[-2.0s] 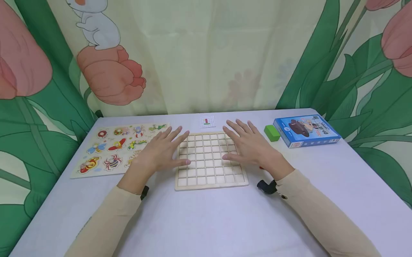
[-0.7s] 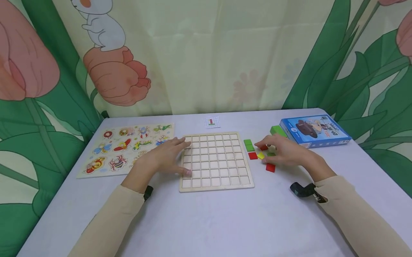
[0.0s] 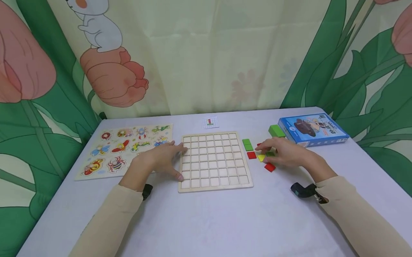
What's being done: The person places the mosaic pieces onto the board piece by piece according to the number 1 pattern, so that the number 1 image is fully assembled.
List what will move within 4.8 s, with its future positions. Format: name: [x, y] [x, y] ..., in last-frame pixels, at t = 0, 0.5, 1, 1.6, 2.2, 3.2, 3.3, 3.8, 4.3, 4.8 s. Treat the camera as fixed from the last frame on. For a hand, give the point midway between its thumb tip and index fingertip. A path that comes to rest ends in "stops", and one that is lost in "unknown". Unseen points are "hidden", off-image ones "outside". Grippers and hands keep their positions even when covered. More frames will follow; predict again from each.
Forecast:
yellow triangular mosaic tile: [261, 158] [261, 159] [259, 155] [253, 142] [239, 140] [218, 134] [215, 134] [207, 132] [206, 137] [205, 142]
left hand: [187, 164] [190, 163] [191, 162] [192, 162] [191, 163] [191, 158] [191, 157] [190, 162] [189, 165] [189, 165]
right hand: [263, 156] [264, 160] [260, 157] [254, 142] [239, 142] [218, 136] [216, 135] [208, 134] [206, 137] [205, 141]

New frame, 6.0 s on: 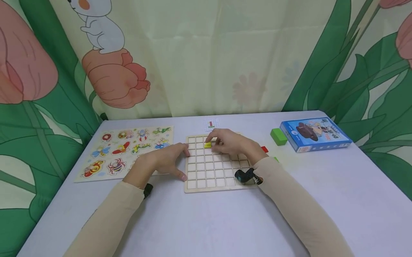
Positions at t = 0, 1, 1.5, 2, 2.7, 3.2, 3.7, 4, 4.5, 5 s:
red square mosaic tile: [272, 172] [272, 172] [272, 172] [272, 172] [272, 172] [271, 172] [274, 173] [273, 171] [267, 156] [252, 167]
right hand: [212, 146] [220, 143] [237, 147] [254, 154] [268, 163] [271, 170] [275, 174] [274, 172] [269, 158] [261, 149]

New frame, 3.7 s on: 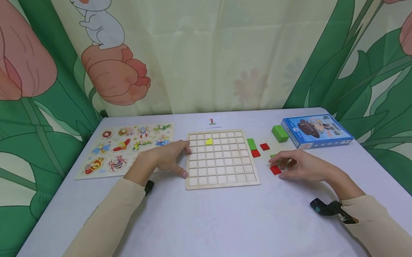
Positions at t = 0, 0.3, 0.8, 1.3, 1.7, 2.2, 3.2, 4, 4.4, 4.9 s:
red square mosaic tile: [276, 170] [275, 168] [269, 153] [254, 164] [254, 164] [253, 165] [247, 147] [229, 136] [222, 134] [217, 137]
right hand: [277, 171] [276, 168] [271, 155] [263, 146] [255, 162] [255, 166] [250, 149] [232, 139] [225, 136] [220, 138]

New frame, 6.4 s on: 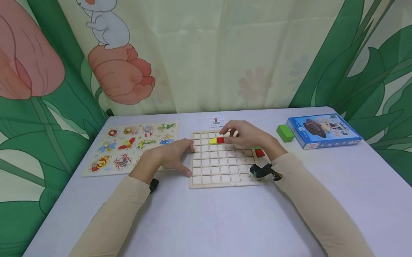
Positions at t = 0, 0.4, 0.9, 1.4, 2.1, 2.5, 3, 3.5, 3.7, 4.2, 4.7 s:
red square mosaic tile: hidden hidden hidden hidden [269, 146] [269, 146] [269, 148] [267, 139] [264, 136] [253, 136] [243, 138]
right hand: [225, 138] [235, 139] [247, 141] [260, 143] [272, 146] [274, 148] [272, 148] [271, 140] [268, 139] [255, 138] [246, 138]

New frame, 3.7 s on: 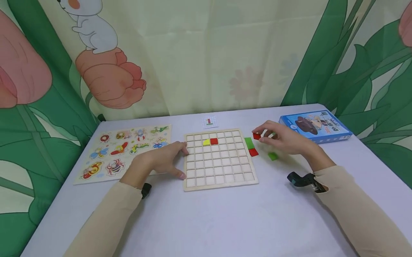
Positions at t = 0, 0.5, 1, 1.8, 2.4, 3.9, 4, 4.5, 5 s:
red square mosaic tile: [257, 136] [245, 136] [235, 138] [221, 137] [217, 140] [215, 147] stops
right hand: [260, 138] [247, 137] [238, 138] [223, 138] [219, 140] [218, 146] [219, 146] [226, 143] [237, 146]

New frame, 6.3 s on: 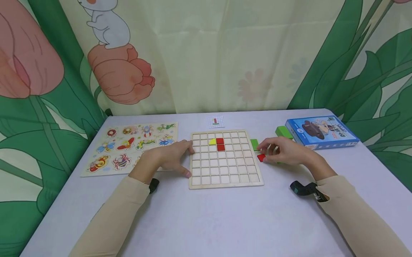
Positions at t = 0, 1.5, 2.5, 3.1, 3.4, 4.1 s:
red square mosaic tile: [261, 157] [258, 143] [232, 142] [225, 149] [222, 152] [221, 154]
right hand: [263, 156] [261, 146] [234, 145] [226, 151] [224, 154] [222, 153]

